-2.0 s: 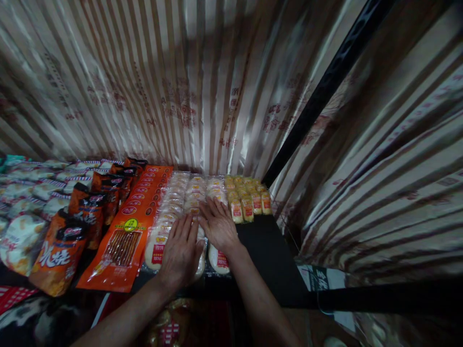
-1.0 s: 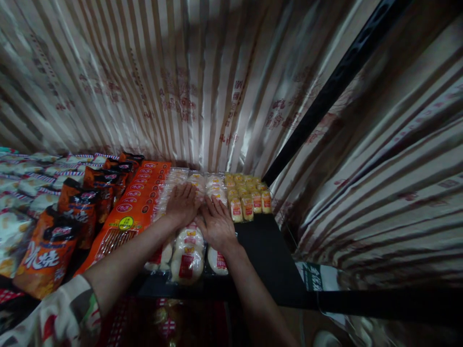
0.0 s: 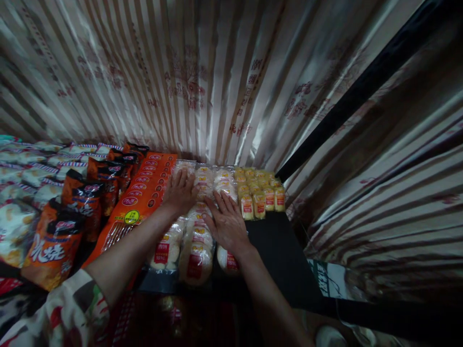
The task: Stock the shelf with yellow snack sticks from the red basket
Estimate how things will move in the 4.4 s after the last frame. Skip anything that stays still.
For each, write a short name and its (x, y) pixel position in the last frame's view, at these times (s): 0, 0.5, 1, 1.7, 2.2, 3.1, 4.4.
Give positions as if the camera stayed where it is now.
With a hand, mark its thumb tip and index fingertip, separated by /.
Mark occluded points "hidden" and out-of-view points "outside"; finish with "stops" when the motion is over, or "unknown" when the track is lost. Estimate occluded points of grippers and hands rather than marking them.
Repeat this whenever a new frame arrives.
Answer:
round white rice cracker packet with red label: (195, 264) (195, 264) (195, 264) (195, 264) (195, 264) (197, 271) (201, 284)
left hand: (198, 187)/(193, 175) (204, 189)/(201, 174) (203, 195)/(201, 179) (234, 201)/(232, 187) (244, 210)/(238, 194) (180, 273)/(181, 247) (165, 262)/(158, 240)
right hand: (205, 215)/(205, 198) (208, 211)/(211, 195) (216, 211)/(217, 197) (277, 206)/(255, 200) (278, 206)/(257, 201) (199, 248)/(196, 235) (197, 236)/(194, 237)

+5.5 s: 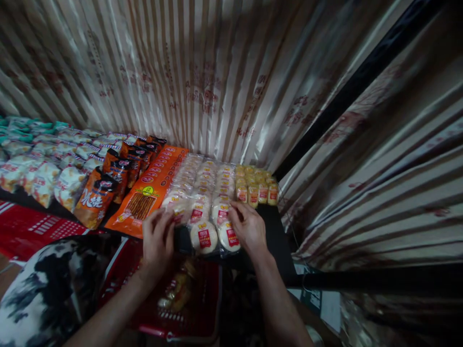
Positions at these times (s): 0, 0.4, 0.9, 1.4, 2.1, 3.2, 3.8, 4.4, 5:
round white rice cracker packet with red label: (174, 209) (214, 259) (209, 257) (219, 244) (226, 235) (230, 232) stops
round white rice cracker packet with red label: (231, 236) (231, 237) (225, 231) (222, 220) hidden hidden hidden hidden hidden
left hand: (170, 225)/(171, 214) (200, 265)/(204, 250) (199, 253)/(204, 242) (210, 240)/(216, 232) (217, 234)/(221, 224) (181, 228)/(184, 207) (176, 211)/(178, 195) (179, 218)/(179, 200) (179, 217)/(178, 200)
right hand: (232, 209)/(228, 205) (239, 229)/(245, 216) (231, 230)/(238, 231) (232, 223)/(237, 223) (235, 228)/(240, 235) (184, 193)/(182, 184) (172, 163)/(183, 158) (170, 166)/(181, 158) (172, 168)/(184, 161)

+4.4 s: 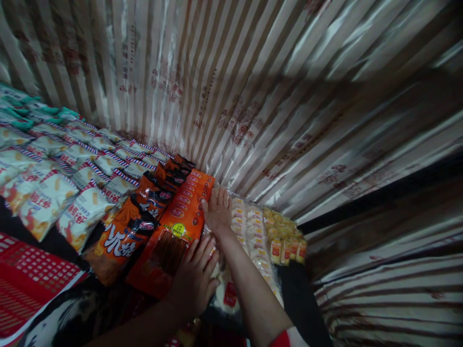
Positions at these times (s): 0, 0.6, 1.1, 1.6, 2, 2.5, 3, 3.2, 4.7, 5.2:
round white rice cracker packet with red label: (229, 294) (229, 294) (229, 294) (229, 294) (231, 296) (231, 289) (234, 283) (235, 283) (235, 282) (231, 283)
left hand: (221, 281)/(220, 253) (221, 279)/(219, 252) (222, 283)/(221, 252) (214, 280)/(214, 251) (222, 325)/(231, 299) outside/(233, 319) (231, 331)/(235, 308) (230, 327)/(233, 307) (229, 330)/(235, 307) (229, 326)/(238, 307)
right hand: (203, 200)/(212, 191) (203, 202)/(214, 193) (219, 207)/(221, 200) (218, 233)/(214, 222) (246, 299)/(241, 288) (245, 325)/(240, 302) (246, 334)/(236, 308) (245, 331)/(237, 306) (238, 313)/(234, 294) (263, 273)/(254, 261)

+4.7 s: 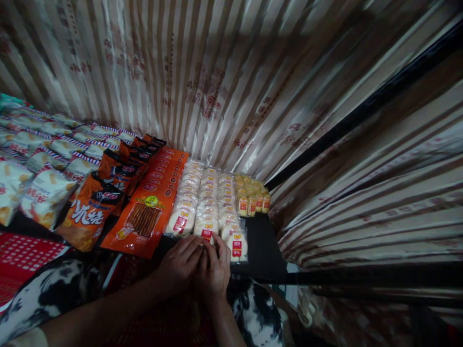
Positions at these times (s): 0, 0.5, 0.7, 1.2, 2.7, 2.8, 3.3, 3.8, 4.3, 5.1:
left hand: (198, 264)/(204, 249) (199, 262)/(207, 248) (206, 265)/(212, 246) (206, 265)/(213, 246) (202, 263)/(214, 250) (203, 264)/(214, 250) (203, 262)/(215, 248) (202, 260)/(216, 245) (203, 261)/(215, 246) (212, 274)/(221, 265)
right hand: (206, 252)/(203, 240) (224, 219)/(219, 213) (218, 209)/(214, 204) (217, 207)/(213, 200) (216, 209)/(212, 210) (216, 209)/(212, 209) (216, 208)/(214, 209) (215, 207)/(213, 207) (227, 204)/(224, 202) (250, 238)/(251, 237)

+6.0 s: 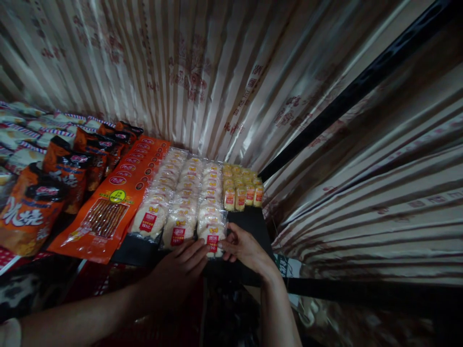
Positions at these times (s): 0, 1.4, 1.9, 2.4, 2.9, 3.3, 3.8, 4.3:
round white rice cracker packet with red label: (213, 241) (209, 240) (208, 240) (208, 240) (202, 243) stops
left hand: (198, 282)/(209, 260) (175, 270)/(188, 254) (173, 272)/(183, 255) (171, 267)/(183, 250) (150, 244)/(157, 225) (149, 245)/(157, 224) (181, 262)/(192, 240) (176, 245)/(186, 224)
right hand: (217, 243)/(219, 234) (215, 234)/(216, 226) (227, 218)/(231, 220) (207, 235)/(208, 242) (185, 241)/(183, 235) (169, 240)/(164, 235) (204, 220)/(208, 200) (202, 219)/(207, 200)

